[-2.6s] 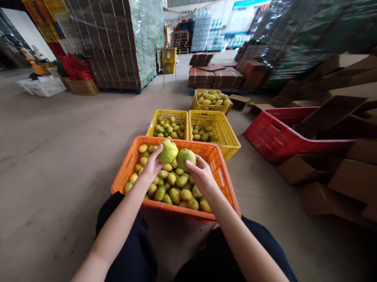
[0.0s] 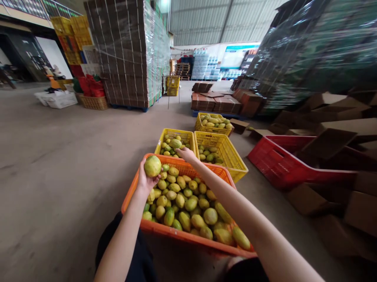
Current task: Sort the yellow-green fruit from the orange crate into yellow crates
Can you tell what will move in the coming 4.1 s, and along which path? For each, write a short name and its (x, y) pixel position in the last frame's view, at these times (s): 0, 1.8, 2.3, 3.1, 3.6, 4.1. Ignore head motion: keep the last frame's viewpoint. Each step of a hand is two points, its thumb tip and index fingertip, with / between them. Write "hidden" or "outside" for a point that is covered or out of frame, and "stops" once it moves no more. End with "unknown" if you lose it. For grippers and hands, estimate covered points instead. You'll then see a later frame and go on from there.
large yellow-green fruit: (153, 166) (220, 148) hidden hidden hidden hidden
large yellow spotted fruit: hidden hidden hidden (179, 200) (208, 202) (283, 212)
left hand: (144, 159)/(159, 163) (216, 143)/(211, 144) (178, 191)/(179, 184) (181, 205)/(176, 201) (199, 188)/(211, 201) unknown
right hand: (171, 147)/(181, 152) (202, 250)/(197, 250) (194, 263)/(187, 257) (199, 233)/(194, 233) (203, 210)/(208, 186) (285, 203)/(270, 193)

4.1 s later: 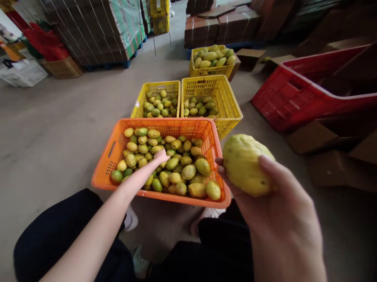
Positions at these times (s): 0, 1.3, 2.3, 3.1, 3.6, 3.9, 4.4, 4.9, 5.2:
large yellow spotted fruit: (247, 164) (164, 151) (173, 151) (167, 147) (167, 145) (165, 145) (166, 147) (180, 171) (171, 176)
small bright green fruit: hidden (135, 143) (147, 141) (143, 143) (143, 141) (146, 137) (146, 142) (157, 162) (149, 163)
right hand: (250, 153)/(238, 140) (151, 160)/(177, 134) (162, 156)/(176, 137) (168, 154)/(161, 134) (156, 153)/(178, 137) (163, 149)/(172, 132) (165, 147)/(169, 140) (183, 157)/(175, 157) (172, 158)/(167, 165)

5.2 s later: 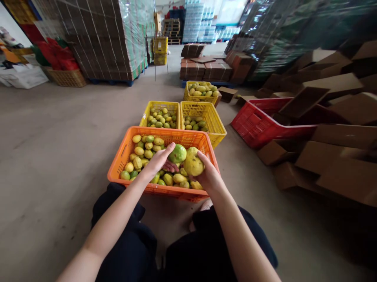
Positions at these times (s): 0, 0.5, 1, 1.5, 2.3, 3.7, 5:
large yellow spotted fruit: (193, 162) (183, 156) (184, 156) (184, 153) (183, 156) hidden (160, 140)
small bright green fruit: (177, 154) (167, 149) (169, 148) (169, 148) (160, 151) (169, 158) (183, 149)
left hand: (174, 142)/(180, 157) (159, 139)/(171, 151) (160, 138)/(171, 151) (163, 142)/(165, 141) (160, 136)/(161, 142) unknown
right hand: (194, 150)/(190, 155) (184, 145)/(178, 152) (186, 144)/(180, 151) (186, 143)/(181, 146) (190, 139)/(180, 146) (175, 148)/(165, 146) (187, 141)/(187, 142)

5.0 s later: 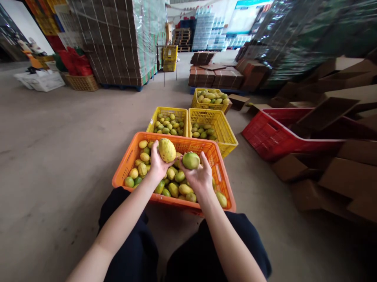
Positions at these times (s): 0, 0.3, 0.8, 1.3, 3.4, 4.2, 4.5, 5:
large yellow spotted fruit: (167, 150) (168, 150) (161, 146) (133, 145) hidden hidden hidden hidden
large ridged yellow-green fruit: hidden hidden hidden hidden hidden hidden (172, 157) (203, 163)
left hand: (158, 142)/(167, 142) (160, 139)/(175, 144) (154, 139)/(164, 136) (128, 141)/(135, 134) (145, 166)/(145, 166) (148, 180)/(146, 171) (175, 155)/(168, 160) (149, 178)/(147, 176)
right hand: (196, 153)/(196, 154) (198, 150)/(191, 153) (191, 156)/(186, 158) unknown

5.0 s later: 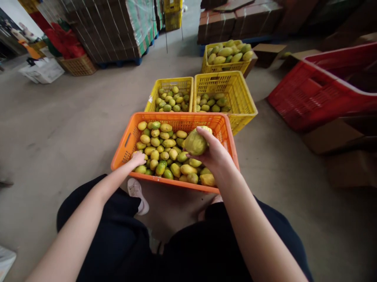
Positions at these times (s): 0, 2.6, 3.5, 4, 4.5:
large ridged yellow-green fruit: (197, 141) (186, 155) (191, 145) (181, 162) (183, 159)
small smooth yellow fruit: hidden hidden (153, 153) (151, 163) (142, 166)
left hand: (150, 160)/(148, 159) (152, 150)/(150, 149) (149, 150)/(150, 150) (151, 157)/(156, 149) (141, 147)/(147, 153)
right hand: (194, 127)/(194, 132) (182, 141)/(182, 143) (187, 133)/(188, 134) (169, 166)/(180, 157) (172, 168)/(182, 153)

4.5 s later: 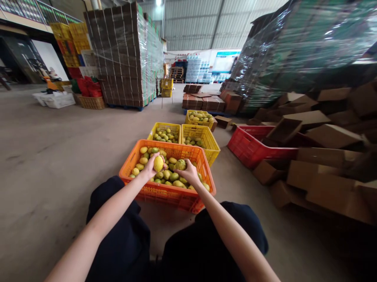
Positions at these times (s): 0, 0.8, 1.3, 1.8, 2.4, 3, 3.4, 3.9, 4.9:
large ridged yellow-green fruit: (181, 165) (186, 169) (185, 173) (181, 158) (181, 159) (178, 162) (173, 164) (174, 167) (172, 160)
small smooth yellow fruit: (158, 164) (141, 173) (153, 165) (169, 156) (169, 157) (166, 160) (162, 160) (162, 167) (161, 160)
left hand: (160, 151)/(163, 155) (145, 161)/(145, 165) (155, 163)/(156, 159) (172, 161)/(170, 152) (168, 163)/(165, 154) (167, 157)/(169, 159) (164, 157)/(164, 159) (162, 161)/(164, 168) (162, 162)/(159, 155)
right hand: (175, 170)/(180, 162) (180, 170)/(184, 162) (180, 169)/(187, 166) (178, 155)/(180, 154) (175, 161)/(182, 153) (176, 157)/(178, 159) (176, 157)/(170, 160) (176, 158)/(170, 165) (173, 160)/(176, 158)

